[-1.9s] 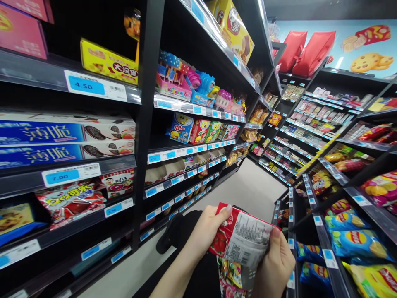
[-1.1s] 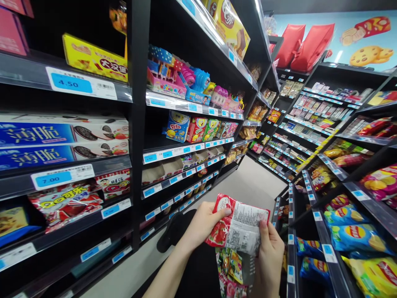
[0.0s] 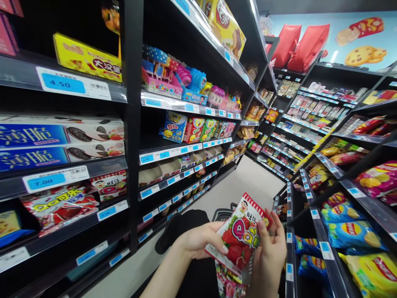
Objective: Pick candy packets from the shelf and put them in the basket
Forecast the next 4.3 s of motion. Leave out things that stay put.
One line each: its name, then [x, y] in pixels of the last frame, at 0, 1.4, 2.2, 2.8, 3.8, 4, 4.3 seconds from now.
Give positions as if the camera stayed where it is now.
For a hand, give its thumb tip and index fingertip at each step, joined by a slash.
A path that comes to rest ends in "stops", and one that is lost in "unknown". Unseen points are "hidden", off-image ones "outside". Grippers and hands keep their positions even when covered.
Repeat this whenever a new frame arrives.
red QQ gummy candy packet: [241, 236] [250, 218] [258, 229] [257, 228] [248, 220] stops
left hand: [226, 259]/[246, 236] [247, 245]/[248, 217] [249, 226]/[249, 230] [246, 215]/[248, 231] [245, 236]/[248, 217] [245, 233]/[247, 216] [244, 245]/[246, 217]
right hand: [263, 220]/[272, 213] [252, 226]/[250, 217] [261, 222]/[264, 220] [261, 223]/[267, 218] [256, 222]/[253, 217] [257, 219]/[250, 217] [262, 220]/[253, 217]

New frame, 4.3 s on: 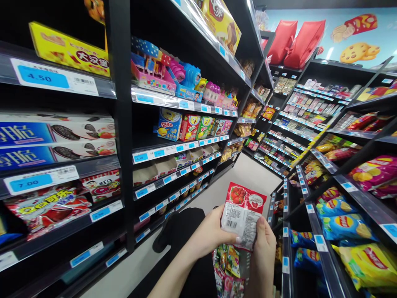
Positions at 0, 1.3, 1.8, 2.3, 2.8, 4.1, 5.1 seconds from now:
red QQ gummy candy packet: [243, 214] [225, 206] [235, 214] [242, 214] [249, 212] [250, 211] [245, 254]
left hand: [240, 242]/[242, 213] [231, 206]/[232, 200] [227, 211]/[236, 208] [240, 241]/[239, 212] [239, 247]/[244, 211] [236, 220]/[241, 212] [223, 203]/[223, 202]
right hand: [258, 217]/[249, 213] [228, 225]/[226, 211] [248, 219]/[246, 212] [247, 221]/[249, 214] [250, 221]/[254, 215] [251, 220]/[255, 217] [248, 253]/[249, 254]

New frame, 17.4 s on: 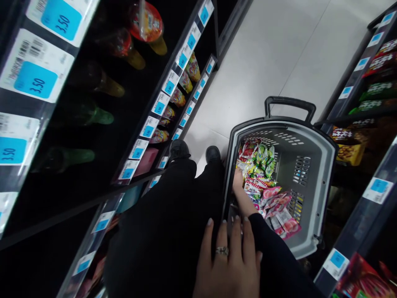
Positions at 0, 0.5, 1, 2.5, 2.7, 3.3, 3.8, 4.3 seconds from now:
red candy packet with striped edge: [254, 190] hidden hidden [256, 152] [256, 151] [253, 153] [251, 153] [251, 151]
right hand: [229, 172]/[232, 169] [255, 179]/[257, 177] unknown

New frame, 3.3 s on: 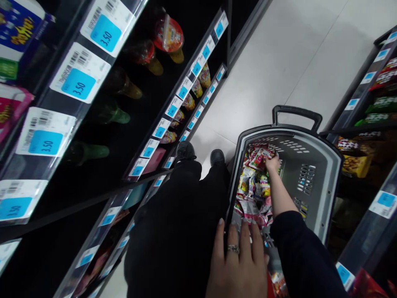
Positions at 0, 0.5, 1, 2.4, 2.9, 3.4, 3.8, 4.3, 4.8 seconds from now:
pink and white candy packet: hidden hidden hidden hidden hidden [279, 203] [279, 203] [277, 207] [276, 164]
right hand: [266, 153]/[269, 152] [260, 160]/[262, 161] [248, 156]/[251, 156] [264, 159]/[268, 159] [261, 154]/[263, 154] [254, 165]/[259, 161] [279, 209]/[276, 196] [277, 201]/[276, 199] [265, 171]/[269, 171]

